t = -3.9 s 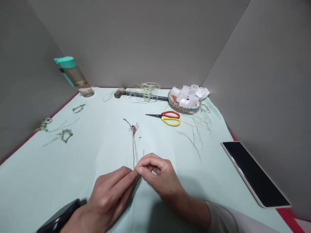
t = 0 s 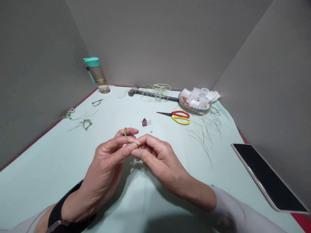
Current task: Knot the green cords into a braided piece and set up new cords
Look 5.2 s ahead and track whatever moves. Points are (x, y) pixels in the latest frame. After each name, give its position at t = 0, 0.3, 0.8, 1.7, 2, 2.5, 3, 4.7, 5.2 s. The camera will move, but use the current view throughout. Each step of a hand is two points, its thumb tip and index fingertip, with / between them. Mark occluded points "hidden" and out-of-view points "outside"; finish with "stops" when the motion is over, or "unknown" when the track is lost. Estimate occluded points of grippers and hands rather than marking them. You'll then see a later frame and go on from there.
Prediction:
green braided cord bundle: (131, 142) (134, 142) (137, 144) (152, 157) (153, 157) (153, 154) (151, 153) (151, 156) (155, 160)
left hand: (141, 142)/(138, 145) (144, 146)/(139, 147) (130, 148)/(129, 146) (155, 157)/(152, 168) (155, 158)/(150, 168) (152, 154)/(149, 161) (152, 154)/(148, 160) unknown
right hand: (132, 152)/(132, 153) (133, 158)/(138, 155) (145, 151)/(145, 157) (154, 158)/(159, 167) (155, 158)/(159, 164) (158, 152)/(162, 158) (162, 139)/(160, 142) (154, 156)/(157, 168) (153, 155)/(164, 161)

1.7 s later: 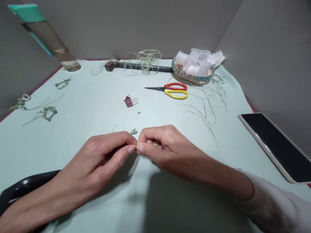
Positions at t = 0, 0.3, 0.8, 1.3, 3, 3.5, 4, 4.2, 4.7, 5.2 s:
green braided cord bundle: (136, 146) (138, 146) (136, 142) (134, 141) (132, 145) (136, 152) (131, 155) stops
left hand: (139, 146)/(137, 160) (140, 147)/(136, 160) (136, 142)/(134, 152) (134, 143)/(130, 151) unknown
right hand: (140, 147)/(146, 158) (140, 147)/(147, 155) (143, 139)/(149, 146) (149, 120)/(145, 124) (136, 146)/(142, 161) (134, 144)/(150, 151) (139, 149)/(143, 153) (142, 129)/(145, 138) (138, 140)/(149, 148) (137, 152)/(145, 154)

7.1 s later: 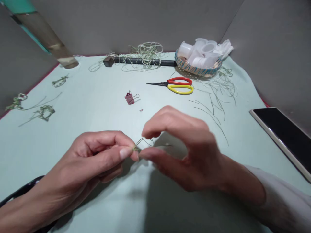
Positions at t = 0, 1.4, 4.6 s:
green braided cord bundle: (136, 148) (132, 138) (135, 151)
left hand: (135, 145)/(130, 160) (132, 137)/(130, 152) unknown
right hand: (142, 146)/(146, 151) (142, 155)/(138, 159) (138, 145)/(146, 148)

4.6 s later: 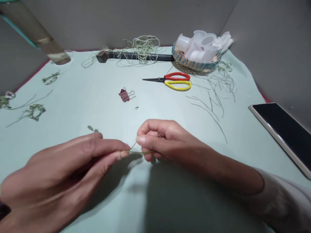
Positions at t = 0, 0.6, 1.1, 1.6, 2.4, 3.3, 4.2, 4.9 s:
green braided cord bundle: (128, 151) (130, 153) (130, 153) (131, 155) (129, 156) (124, 136) (120, 133) (125, 133)
right hand: (132, 146)/(141, 147) (126, 147)/(141, 159) (126, 155)/(145, 164) (131, 153)/(140, 158) (124, 152)/(134, 155) (126, 164)/(118, 170) (106, 198)/(104, 189) (137, 141)/(122, 145)

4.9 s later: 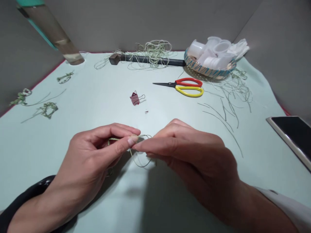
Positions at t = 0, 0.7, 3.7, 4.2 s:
green braided cord bundle: (138, 139) (141, 155) (145, 153) (144, 149)
left hand: (139, 135)/(135, 143) (142, 143)/(145, 154) (131, 158)/(150, 162) (134, 148)/(147, 157)
right hand: (151, 149)/(137, 153) (149, 152)/(147, 168) (145, 157)/(150, 162) (142, 148)/(154, 146)

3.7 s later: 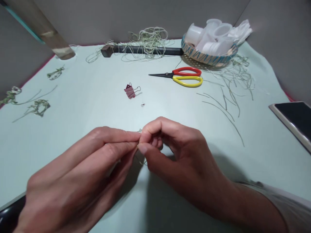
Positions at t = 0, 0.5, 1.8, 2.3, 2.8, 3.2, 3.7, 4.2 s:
green braided cord bundle: (140, 146) (138, 142) (139, 142) (142, 142) (146, 171) (135, 182) (133, 168) (132, 151)
left hand: (126, 152)/(145, 155) (128, 141)/(143, 150) unknown
right hand: (140, 150)/(145, 155) (136, 141)/(148, 138) (131, 149)/(144, 125) (146, 140)/(157, 116) (133, 121)/(152, 92) (137, 125)/(149, 107) (140, 136)/(146, 119) (138, 149)/(153, 169)

